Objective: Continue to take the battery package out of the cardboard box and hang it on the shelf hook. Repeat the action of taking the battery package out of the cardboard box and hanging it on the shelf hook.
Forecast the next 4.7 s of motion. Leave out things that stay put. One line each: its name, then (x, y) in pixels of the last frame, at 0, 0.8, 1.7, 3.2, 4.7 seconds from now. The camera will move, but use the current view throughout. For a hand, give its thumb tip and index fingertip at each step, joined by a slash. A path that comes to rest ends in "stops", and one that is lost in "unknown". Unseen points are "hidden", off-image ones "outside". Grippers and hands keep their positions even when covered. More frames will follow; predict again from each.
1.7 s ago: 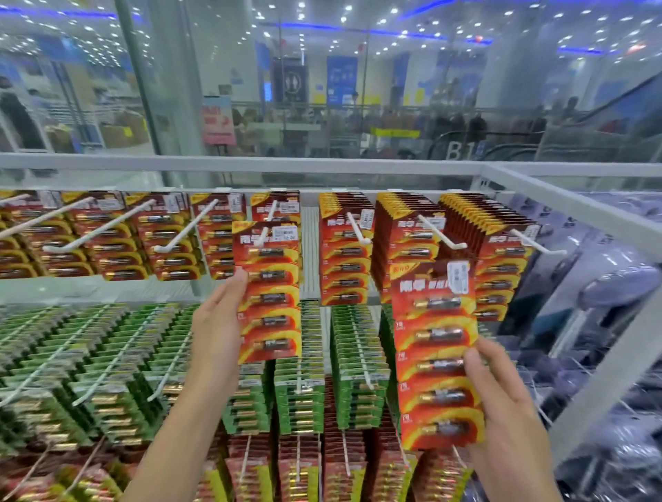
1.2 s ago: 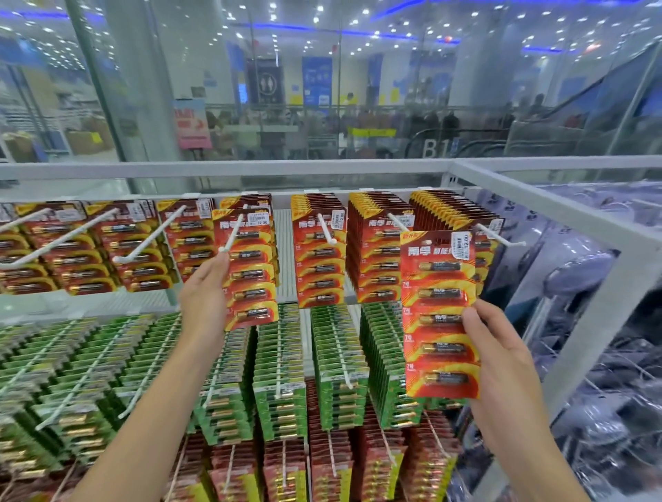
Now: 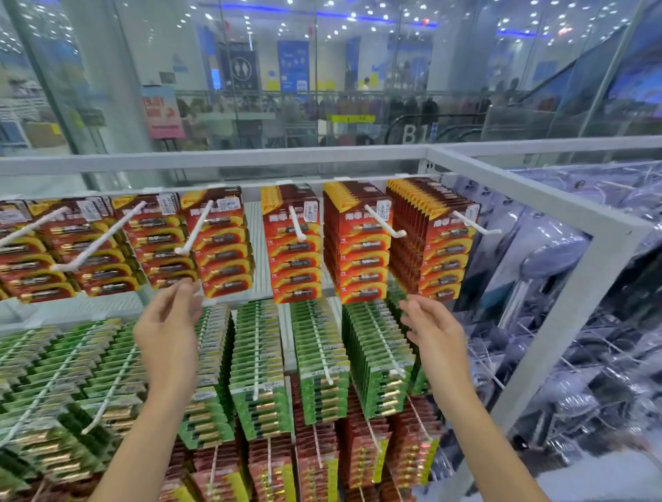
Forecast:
red and yellow battery pack: hidden hidden outside outside (204, 348)
red and yellow battery pack: hidden hidden hidden outside (360, 373)
left hand: (189, 286)/(197, 281) outside outside outside (159, 299)/(179, 288)
right hand: (412, 301)/(405, 296) outside outside outside (364, 350)/(362, 342)

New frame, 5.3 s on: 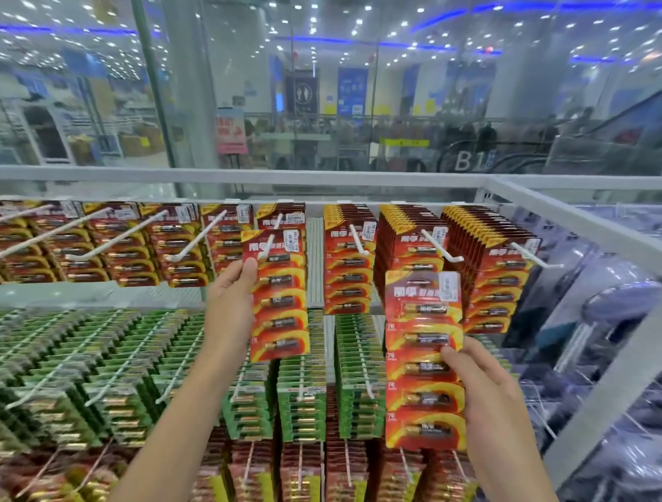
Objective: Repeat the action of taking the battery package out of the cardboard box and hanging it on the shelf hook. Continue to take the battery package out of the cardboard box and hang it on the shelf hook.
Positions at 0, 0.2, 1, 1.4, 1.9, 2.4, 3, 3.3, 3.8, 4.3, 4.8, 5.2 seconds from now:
red and yellow battery pack: (276, 293) (282, 267) (283, 256) (286, 244) stops
red and yellow battery pack: (424, 359) (456, 336) (419, 280) (416, 263) stops
red and yellow battery pack: hidden hidden hidden hidden hidden outside outside outside outside outside outside (473, 471)
left hand: (254, 256)/(272, 258) (264, 242)/(280, 242) (261, 245)/(266, 245) (275, 310)/(281, 302) outside outside outside outside unknown
right hand: (441, 343)/(430, 339) (471, 325)/(457, 318) (432, 277)/(420, 283) (460, 339)/(454, 333) outside outside outside outside unknown

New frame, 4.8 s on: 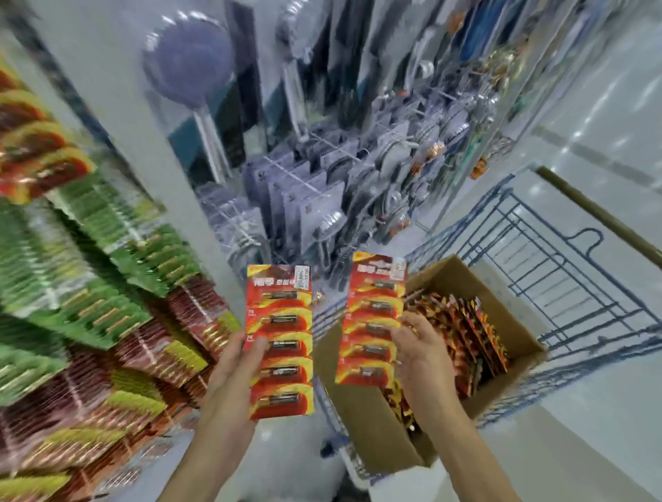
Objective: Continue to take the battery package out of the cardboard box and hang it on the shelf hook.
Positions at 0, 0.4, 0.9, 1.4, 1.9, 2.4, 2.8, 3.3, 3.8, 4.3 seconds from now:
red and yellow battery pack: (279, 341) (48, 388) outside hidden hidden outside outside outside stops
red and yellow battery pack: (370, 320) (146, 357) outside outside outside outside outside outside outside outside
left hand: (257, 341)/(260, 322) outside unknown
right hand: (382, 330)/(380, 319) (169, 326)/(161, 326) outside outside outside outside outside outside (174, 292)/(163, 291) (453, 360)/(449, 358)

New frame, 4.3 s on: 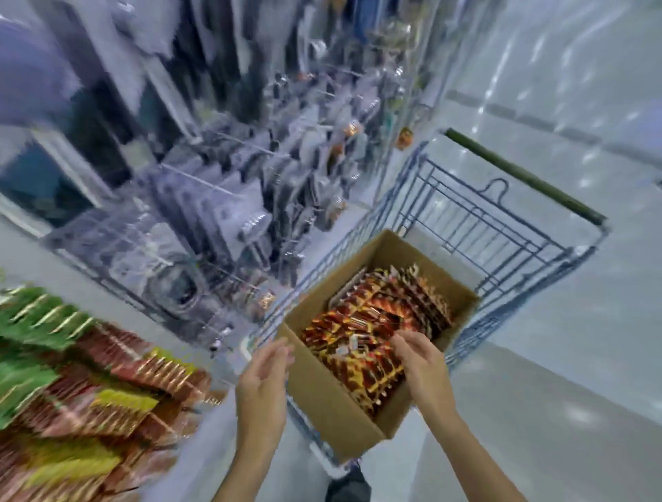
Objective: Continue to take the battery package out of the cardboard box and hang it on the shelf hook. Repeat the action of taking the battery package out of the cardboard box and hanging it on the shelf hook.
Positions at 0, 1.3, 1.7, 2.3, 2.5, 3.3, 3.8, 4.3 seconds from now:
red and yellow battery pack: hidden (364, 310) (333, 334) (293, 355) (290, 345) outside outside hidden
red and yellow battery pack: hidden hidden (373, 291) (358, 290) (371, 289) (43, 451) outside outside
left hand: (282, 347)/(291, 341) (373, 321)/(362, 318) (347, 352)/(330, 335) (308, 374)/(292, 352) (302, 367)/(286, 342) outside unknown
right hand: (393, 333)/(390, 332) (423, 333)/(422, 332) (371, 293)/(368, 297) (365, 287)/(361, 287) (382, 287)/(371, 289) (1, 436)/(5, 432) outside unknown

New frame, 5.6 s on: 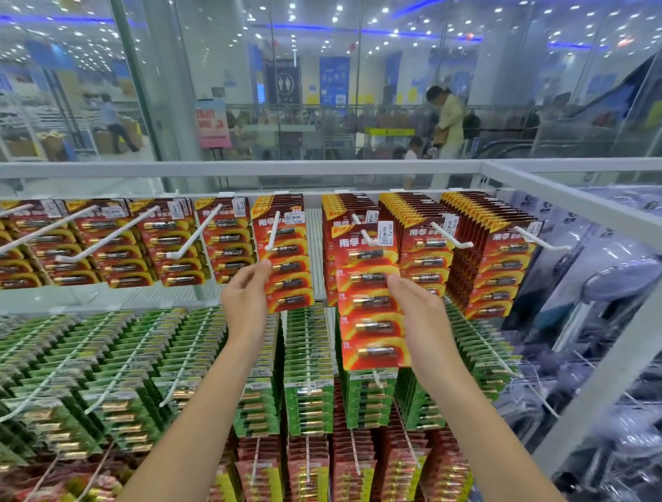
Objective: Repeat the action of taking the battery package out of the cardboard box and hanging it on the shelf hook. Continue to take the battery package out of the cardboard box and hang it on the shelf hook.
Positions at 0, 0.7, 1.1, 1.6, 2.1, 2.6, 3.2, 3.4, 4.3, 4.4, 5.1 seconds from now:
red and yellow battery pack: (369, 295) (352, 259) stops
left hand: (268, 261)/(273, 263) (280, 320)/(274, 309) (418, 432)/(425, 426) outside outside outside outside outside outside outside (598, 499)/outside
right hand: (390, 275)/(365, 288) (406, 335)/(397, 331) outside outside outside outside outside outside outside outside outside

